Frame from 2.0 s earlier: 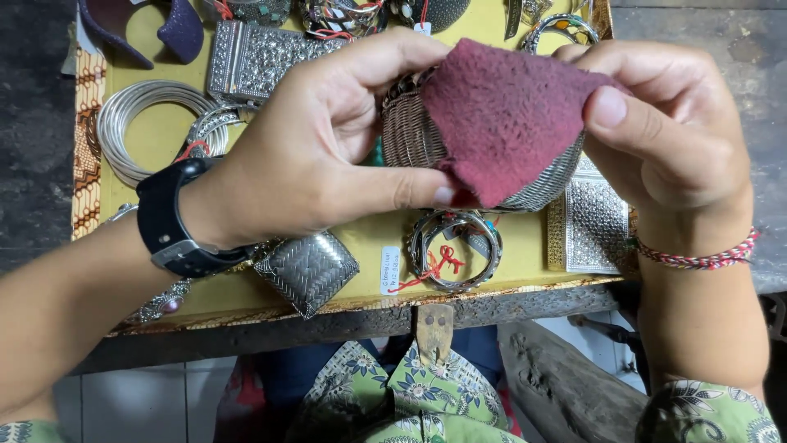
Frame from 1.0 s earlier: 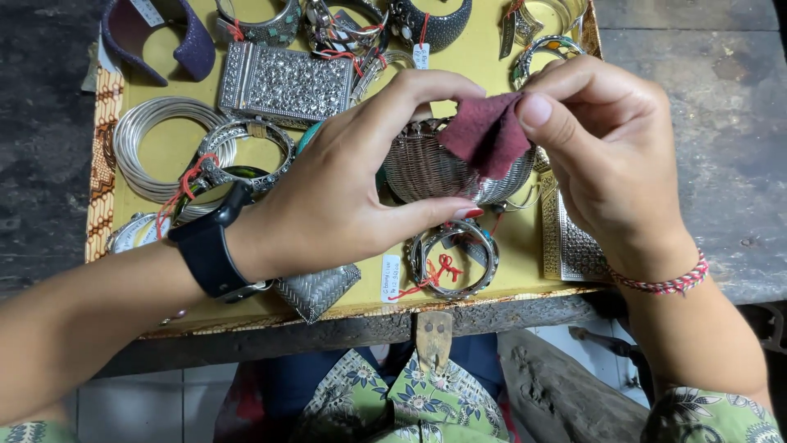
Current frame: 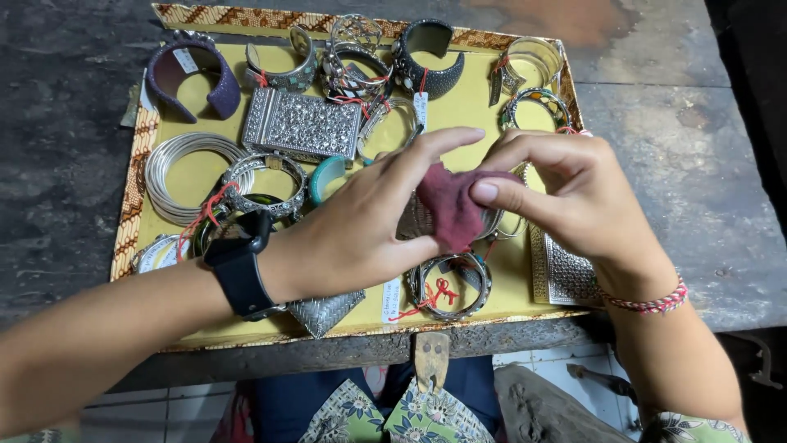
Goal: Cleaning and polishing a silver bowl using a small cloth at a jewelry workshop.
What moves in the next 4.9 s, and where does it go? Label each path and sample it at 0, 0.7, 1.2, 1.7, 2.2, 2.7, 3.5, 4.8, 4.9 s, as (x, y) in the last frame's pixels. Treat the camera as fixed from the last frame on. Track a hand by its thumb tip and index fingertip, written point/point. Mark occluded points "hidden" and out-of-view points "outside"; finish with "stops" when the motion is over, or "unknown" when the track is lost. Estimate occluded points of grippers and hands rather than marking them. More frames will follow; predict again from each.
woven silver bowl: (448, 207) (448, 201) (446, 202) (448, 198) (450, 197) (453, 190) (454, 203) (457, 174) (457, 175)
maroon polishing cloth: (460, 203) (478, 189) (485, 193) (491, 189) (503, 190) (500, 177) (490, 196) (501, 119) (505, 115)
left hand: (456, 244)/(475, 141) (457, 244)/(474, 118) (461, 242)/(467, 127) (464, 233)/(464, 116) (467, 240)/(456, 131) (464, 224)/(455, 130) (468, 243)/(472, 152) (454, 225)/(448, 149) (453, 226)/(448, 147)
right hand: (475, 192)/(477, 189) (514, 174)/(497, 164) (519, 179)/(501, 173) (522, 170)/(504, 162) (533, 168)/(512, 173) (528, 159)/(507, 169) (503, 179)/(503, 202) (507, 146)/(473, 120) (510, 140)/(475, 121)

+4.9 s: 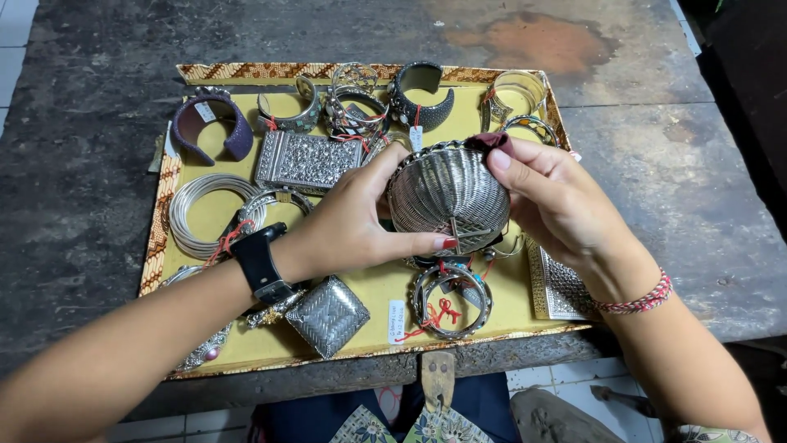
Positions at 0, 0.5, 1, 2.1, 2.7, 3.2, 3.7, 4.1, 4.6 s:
maroon polishing cloth: (487, 143) (509, 137) (455, 185) (497, 148) (546, 103) (506, 201) (524, 199) (508, 209) (469, 210)
left hand: (446, 245)/(438, 173) (448, 229)/(442, 155) (437, 220)/(432, 162) (447, 225)/(441, 157) (446, 228)/(437, 163) (441, 220)/(434, 155) (442, 220)/(435, 158) (444, 224)/(435, 163) (440, 229)/(437, 163)
right hand: (493, 164)/(462, 149) (528, 153)/(479, 121) (492, 180)/(469, 120) (493, 177)/(470, 152) (537, 129)/(512, 100) (490, 194)/(483, 127) (523, 175)/(538, 184) (528, 193)/(516, 183) (476, 198)/(469, 155)

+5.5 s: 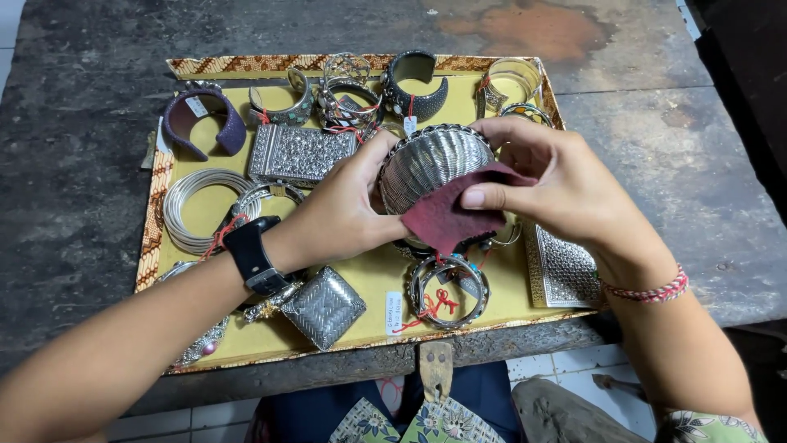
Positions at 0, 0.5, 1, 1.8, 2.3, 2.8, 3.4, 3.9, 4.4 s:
woven silver bowl: (438, 185) (439, 185) (439, 190) (438, 196) stops
maroon polishing cloth: (460, 208) (479, 174) (479, 163) (470, 182) (488, 164) (497, 145) stops
left hand: (441, 226)/(434, 156) (438, 218)/(431, 145) (438, 227)/(429, 165) (441, 245)/(419, 177) (442, 246)/(429, 181) stops
right hand: (470, 205)/(469, 133) (467, 196)/(469, 142) (472, 178)/(465, 153) (451, 225)/(451, 168) (461, 215)/(477, 187) (471, 180)/(507, 183) (469, 179)/(515, 181) (469, 177)/(518, 180) (468, 177)/(495, 176)

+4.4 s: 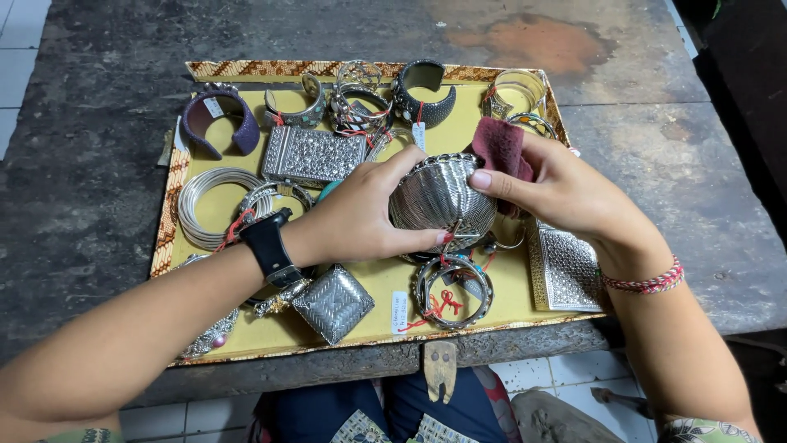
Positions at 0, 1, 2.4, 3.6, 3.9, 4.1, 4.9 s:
woven silver bowl: (443, 203) (441, 194) (438, 167) (438, 182) (439, 183) (438, 187) (439, 204)
maroon polishing cloth: (500, 149) (481, 200) (518, 134) (522, 175) (489, 206) (490, 200) (483, 186)
left hand: (445, 240)/(436, 183) (445, 229)/(432, 159) (445, 208)/(428, 142) (445, 220)/(438, 149) (448, 223)/(436, 162) (446, 230)/(432, 167) (447, 249)/(436, 183)
right hand: (473, 180)/(499, 180) (465, 210)/(461, 197) (522, 123)/(506, 131) (526, 172)/(505, 163) (476, 191)/(469, 134) (466, 212)/(468, 157) (471, 194)/(463, 188)

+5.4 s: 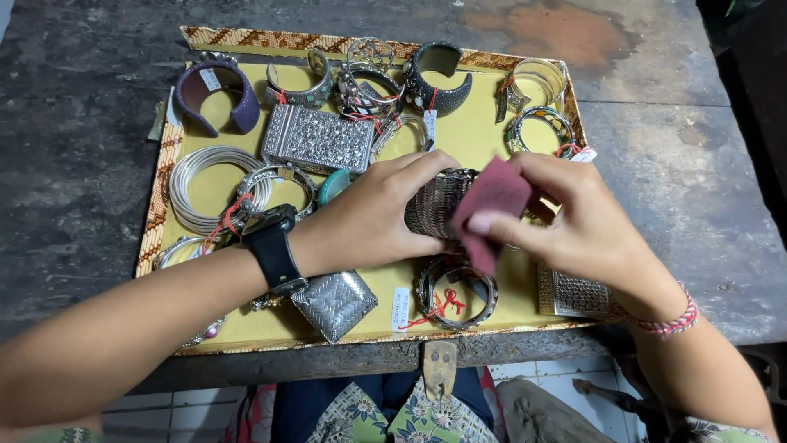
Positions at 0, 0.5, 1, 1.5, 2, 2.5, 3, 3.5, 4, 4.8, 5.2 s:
woven silver bowl: (455, 209) (476, 165) (467, 187) (462, 199) (475, 175) (467, 182) (464, 202) (466, 203) (472, 172) (465, 181) (464, 184)
maroon polishing cloth: (491, 209) (547, 158) (533, 169) (522, 174) (550, 151) (538, 170) (529, 178) (536, 180) (589, 141) (505, 168) (500, 180)
left hand: (448, 242)/(461, 177) (464, 225)/(454, 96) (464, 241)/(471, 124) (458, 250)/(475, 118) (466, 222)/(451, 106) (470, 228)/(461, 158) (468, 250)/(446, 186) (473, 251)/(449, 178) (465, 219)/(440, 118) (471, 233)/(455, 134) (461, 237)/(457, 136)
right hand: (474, 222)/(500, 215) (544, 159)/(516, 161) (523, 154)/(523, 196) (508, 180)/(501, 192) (541, 160)/(534, 185) (533, 172)/(531, 205) (512, 191)/(523, 208) (517, 163)/(529, 199) (620, 94)/(578, 121) (508, 194)/(521, 104) (526, 165)/(507, 159)

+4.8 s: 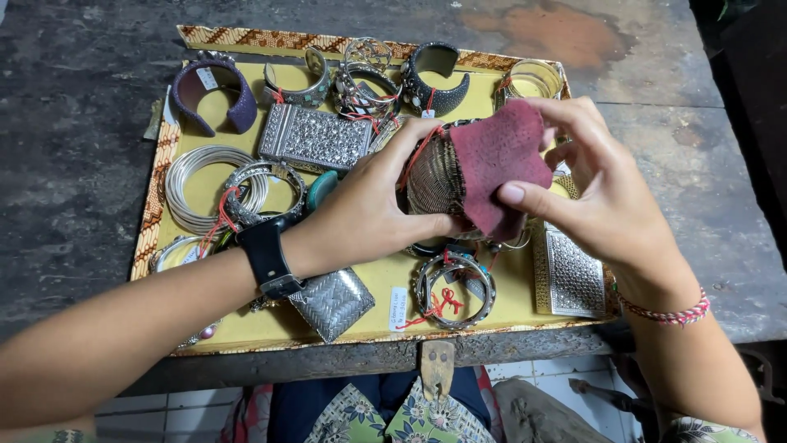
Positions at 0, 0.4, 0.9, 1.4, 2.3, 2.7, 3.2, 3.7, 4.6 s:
woven silver bowl: (462, 178) (461, 182) (461, 182) (460, 188) (462, 203) (465, 196) stops
maroon polishing cloth: (502, 166) (497, 178) (465, 199) (497, 168) (469, 197) (499, 180) (497, 188) (481, 217) (492, 201)
left hand: (468, 231)/(452, 132) (458, 235)/(455, 134) (457, 228)/(451, 132) (462, 240)/(458, 140) (461, 251)/(463, 162) (462, 251)/(462, 144) stops
right hand: (505, 192)/(517, 103) (523, 164)/(504, 157) (508, 165)/(489, 138) (517, 158)/(526, 150) (490, 180)/(512, 176) (519, 168)/(516, 165) (515, 174)/(492, 180) (515, 164)/(527, 195) (492, 219)/(515, 201)

